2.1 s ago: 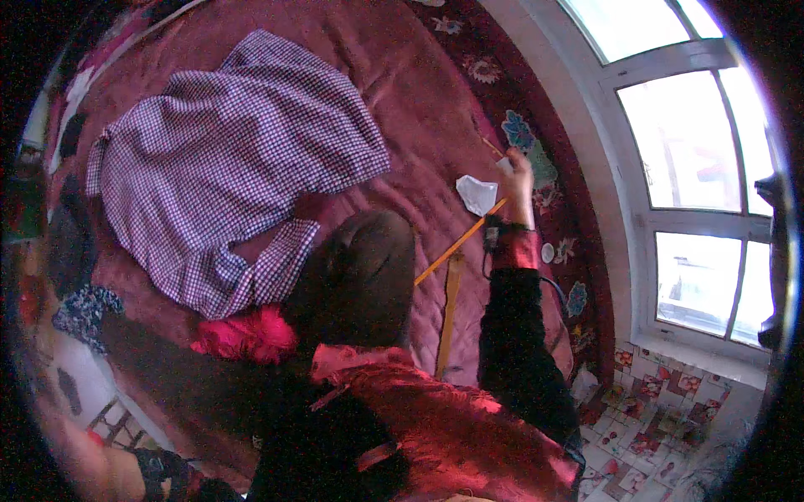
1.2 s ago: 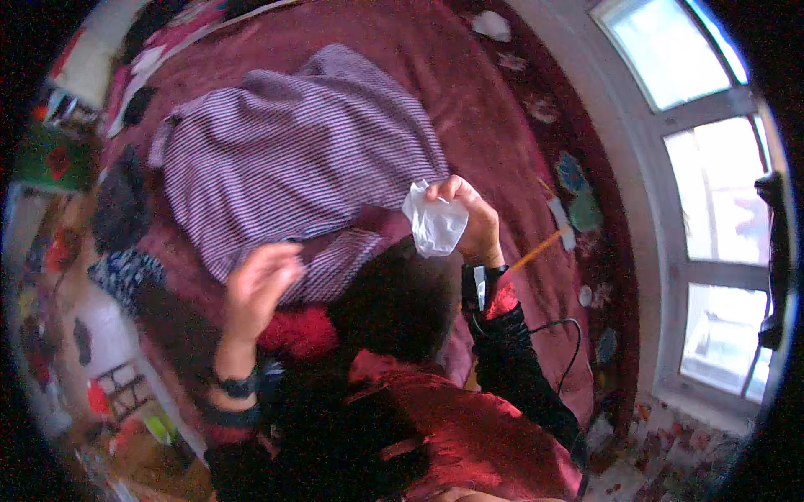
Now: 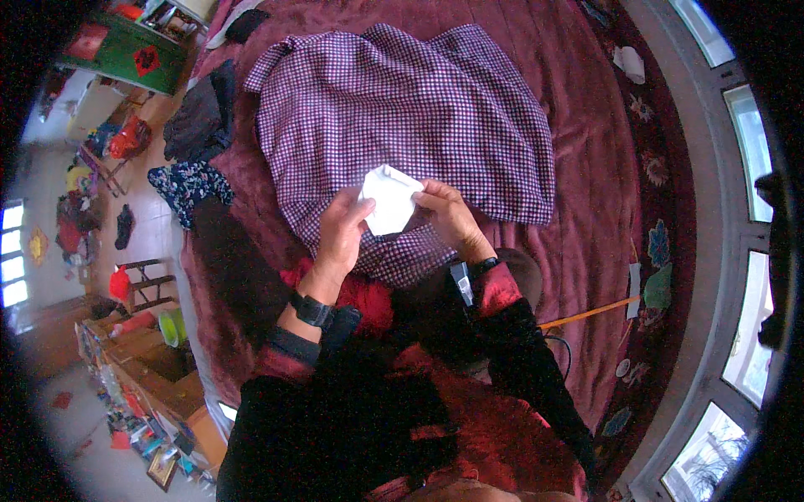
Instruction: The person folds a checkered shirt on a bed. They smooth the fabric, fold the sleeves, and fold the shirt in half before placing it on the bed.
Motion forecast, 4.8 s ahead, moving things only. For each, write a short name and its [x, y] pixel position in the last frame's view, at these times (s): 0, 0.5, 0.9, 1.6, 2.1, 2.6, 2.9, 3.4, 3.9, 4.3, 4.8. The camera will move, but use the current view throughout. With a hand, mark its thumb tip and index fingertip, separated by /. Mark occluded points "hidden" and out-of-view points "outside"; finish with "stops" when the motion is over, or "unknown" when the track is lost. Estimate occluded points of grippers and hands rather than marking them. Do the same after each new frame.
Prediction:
white tissue: [389, 200] [362, 198] [398, 197] [398, 210] [393, 210] [389, 206] [393, 211] [386, 200] [395, 176] [402, 176] [410, 193]
left hand: [370, 199]/[371, 189] [349, 188]/[353, 176] [410, 234]/[418, 221] [386, 191]/[385, 184] [379, 199]/[379, 186] [355, 184]/[358, 183] [373, 182]/[373, 176] [371, 193]/[372, 193] [387, 184]/[386, 166] [389, 175]/[392, 169] [396, 195]/[406, 171]
right hand: [412, 194]/[403, 191] [412, 199]/[408, 202] [423, 183]/[403, 188] [412, 197]/[397, 198] [413, 185]/[396, 189] [410, 193]/[401, 192] [406, 199]/[399, 201] [418, 187]/[412, 185] [394, 206]/[388, 214] [406, 196]/[396, 196] [402, 205]/[392, 206]

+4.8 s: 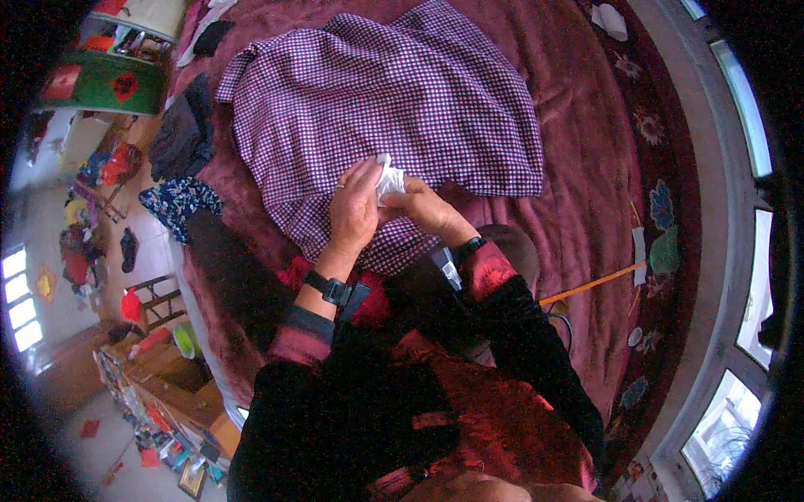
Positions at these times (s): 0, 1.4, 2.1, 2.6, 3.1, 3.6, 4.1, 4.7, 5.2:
purple checkered shirt: [379, 114] [379, 114] [379, 114] [379, 114] [379, 114] [379, 114] [380, 108] [383, 111] [364, 131]
white tissue: [389, 179] [373, 175] [400, 159] [627, 183] [635, 205] stops
left hand: [373, 185]/[380, 159] [375, 197]/[369, 190] [363, 229]/[363, 215] [353, 236]/[354, 224] [376, 251]/[367, 234] [377, 241]/[372, 224] [380, 257]/[378, 250] [372, 252]/[366, 249] [386, 259]/[389, 244]
right hand: [382, 193]/[373, 195] [371, 187]/[366, 204] [401, 175]/[398, 172] [592, 135]/[586, 127] [433, 139]/[441, 132] [422, 143]/[426, 136] [429, 141]/[439, 132] [385, 205]/[381, 201] [392, 246]/[379, 225]

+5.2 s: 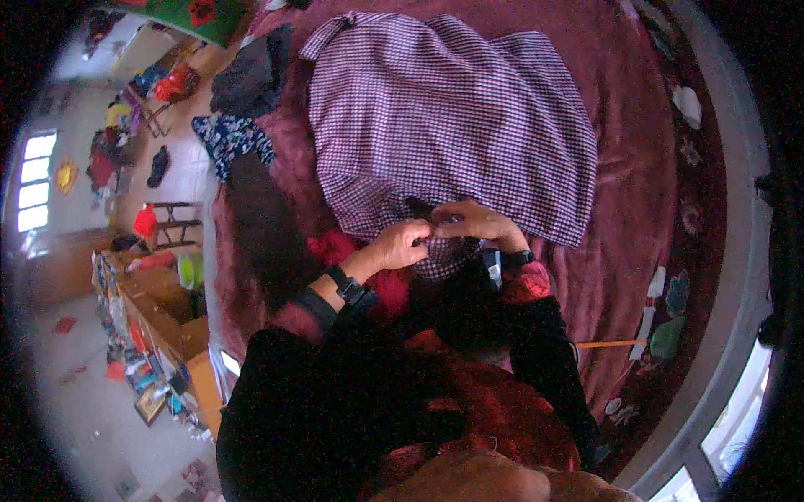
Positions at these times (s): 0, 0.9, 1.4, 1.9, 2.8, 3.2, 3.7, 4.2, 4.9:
purple checkered shirt: [440, 125] [428, 126] [432, 108] [438, 109] [435, 131] [432, 124] [439, 137] stops
left hand: [426, 249]/[433, 236] [348, 202]/[348, 202] [326, 117]/[338, 114] [324, 146]/[315, 128] [320, 174]/[316, 176] [337, 161]/[334, 155] [406, 170]/[400, 166] [395, 141]/[394, 146] [408, 199]/[411, 187]
right hand: [437, 238]/[429, 215] [458, 235]/[448, 226] [561, 72]/[564, 55] [566, 217]/[582, 204] [578, 235]/[583, 224] [540, 154]/[535, 149] [445, 206]/[442, 191] [444, 197]/[442, 183] [450, 172]/[450, 180]

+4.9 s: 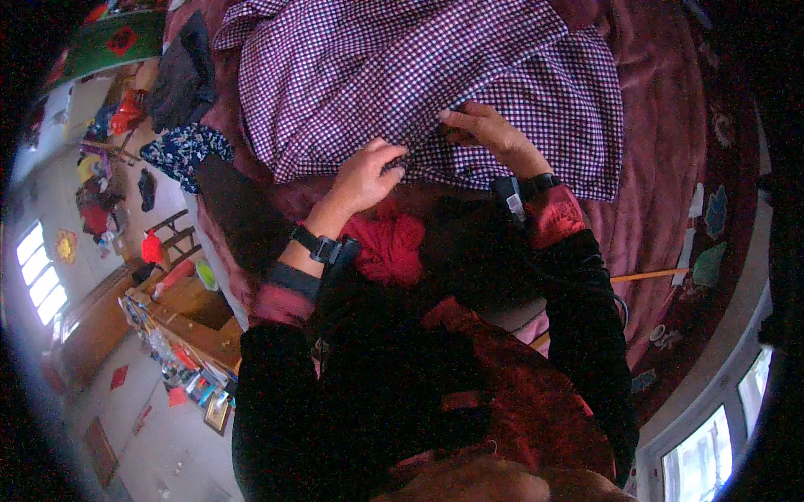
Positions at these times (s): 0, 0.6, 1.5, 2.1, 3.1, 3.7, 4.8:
purple checkered shirt: [421, 78] [421, 77] [421, 79] [431, 75] [433, 64] [424, 56] [413, 54]
left hand: [400, 165]/[400, 149] [342, 101]/[344, 103] [323, 94]/[325, 96] [308, 104]/[301, 104] [278, 112]/[278, 113] [285, 111]/[288, 113] [379, 113]/[368, 96]
right hand: [444, 116]/[446, 124] [451, 114]/[453, 122] [473, 87]/[467, 89] [602, 109]/[596, 93] [621, 84]/[612, 78] [544, 86]/[546, 69] [487, 93]/[486, 83]

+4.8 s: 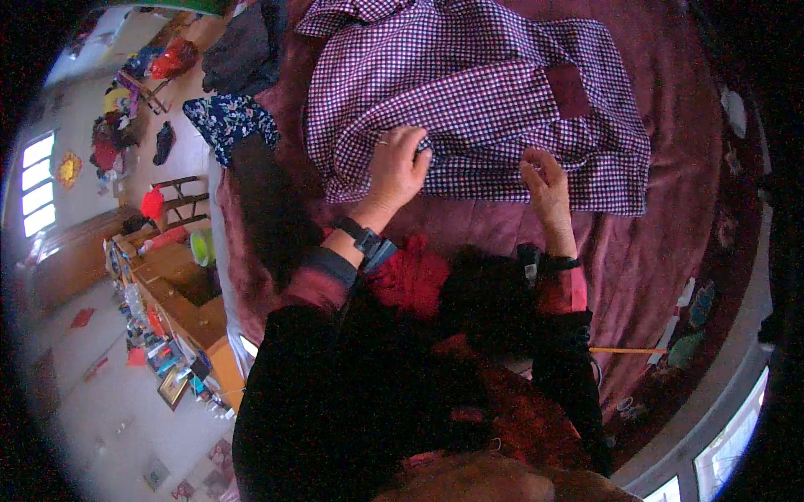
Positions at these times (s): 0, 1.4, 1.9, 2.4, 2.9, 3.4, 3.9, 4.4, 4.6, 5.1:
purple checkered shirt: [471, 107] [483, 115] [472, 114] [452, 115] [449, 112] [450, 111] [451, 110] [458, 109] stops
left hand: [426, 151]/[422, 133] [377, 118]/[373, 110] [314, 121]/[307, 114] [286, 128]/[285, 127] [283, 124]/[284, 122] [287, 122]/[286, 118] [288, 123]/[286, 116] [302, 121]/[295, 115] [315, 122]/[309, 116] [293, 115]/[295, 118]
right hand: [524, 160]/[524, 150] [506, 163]/[506, 155] [518, 163]/[514, 154] stops

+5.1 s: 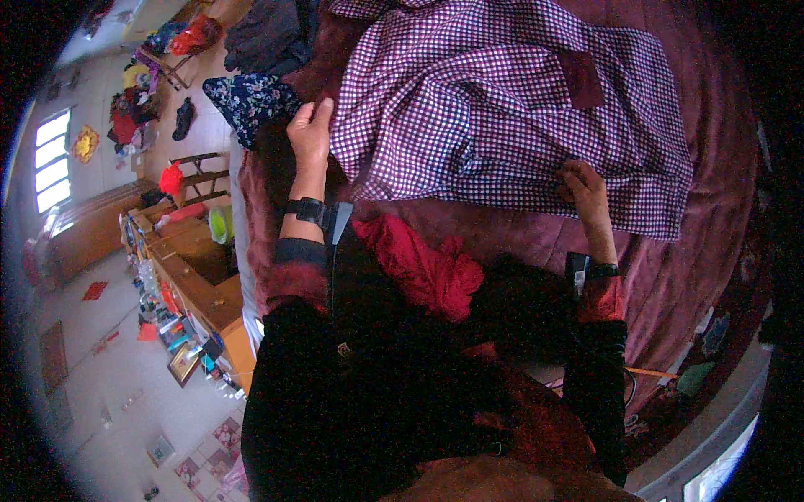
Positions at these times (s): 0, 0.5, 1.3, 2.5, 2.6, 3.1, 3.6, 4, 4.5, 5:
purple checkered shirt: [505, 107] [509, 110] [515, 108] [534, 114] [541, 115] [541, 110] [558, 117] [539, 113] [540, 115] [528, 113]
left hand: [325, 100]/[327, 102] [403, 147]/[406, 134] [383, 188]/[379, 174] [361, 167]/[360, 161] [376, 137]/[377, 130] [429, 72]/[404, 54] [490, 153]/[497, 149] [496, 213]/[514, 202] [403, 126]/[405, 105] [459, 178]/[461, 161]
right hand: [565, 170]/[562, 162] [560, 169]/[558, 165] [562, 162]/[561, 154] [656, 177]/[659, 171] [653, 172]/[654, 165] [601, 153]/[594, 146] [599, 143]/[579, 143] [596, 147]/[589, 139] [639, 159]/[634, 161] [640, 166]/[639, 179]

